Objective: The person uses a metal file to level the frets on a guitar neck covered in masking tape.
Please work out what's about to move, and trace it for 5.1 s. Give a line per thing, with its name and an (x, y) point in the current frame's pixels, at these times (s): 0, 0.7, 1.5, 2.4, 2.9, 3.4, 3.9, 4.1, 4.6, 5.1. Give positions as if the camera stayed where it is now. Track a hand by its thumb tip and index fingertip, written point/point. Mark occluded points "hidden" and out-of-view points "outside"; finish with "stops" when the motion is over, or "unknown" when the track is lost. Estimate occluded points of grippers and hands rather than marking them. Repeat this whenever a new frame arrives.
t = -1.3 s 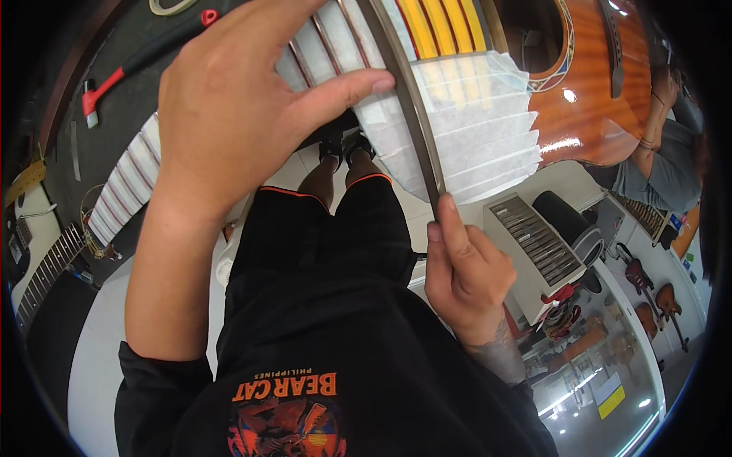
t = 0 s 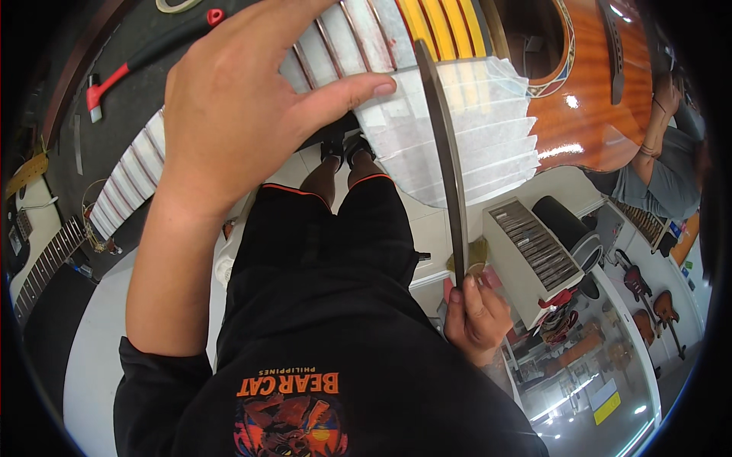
long metal file: (450, 166) (412, 101) (425, 139) (462, 135) (427, 173) (425, 146) (445, 134) (430, 168) (401, 91) (442, 165)
left hand: (389, 95)/outside (405, 96)/outside (390, 97)/outside (393, 97)/outside (382, 98)/outside (384, 96)/outside (377, 91)/outside (376, 90)/outside (363, 83)/outside (381, 84)/outside
right hand: (455, 287)/(461, 270) (431, 238)/(435, 202) (432, 264)/(440, 241) (452, 276)/(466, 255) (436, 287)/(444, 268) (433, 264)/(440, 243) (443, 272)/(454, 252) (438, 289)/(446, 270) (431, 234)/(437, 195) (456, 286)/(467, 267)

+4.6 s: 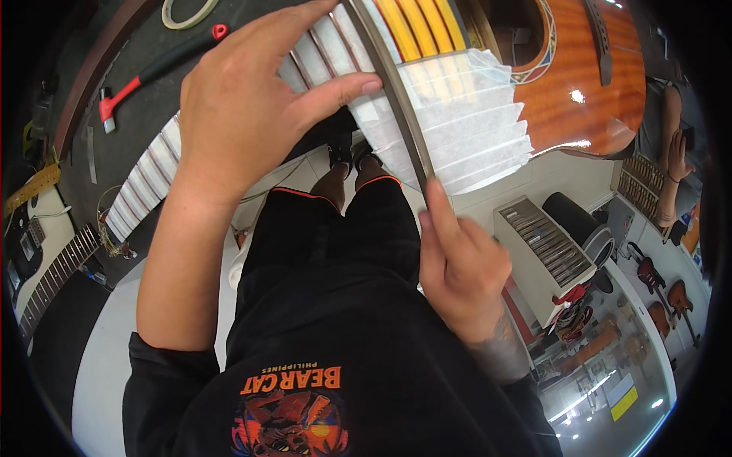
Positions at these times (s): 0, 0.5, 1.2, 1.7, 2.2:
long metal file: (397, 91) (443, 161) (414, 75) (415, 73) (420, 70)
left hand: (360, 85)/(337, 6) (377, 85)/outside (381, 76)/(356, 3) (393, 73)/(362, 1) (394, 67)/outside
right hand: (435, 227)/(436, 186) (463, 279)/(472, 258) (447, 222)/(453, 182) (445, 214)/(453, 178) (446, 207)/(456, 173)

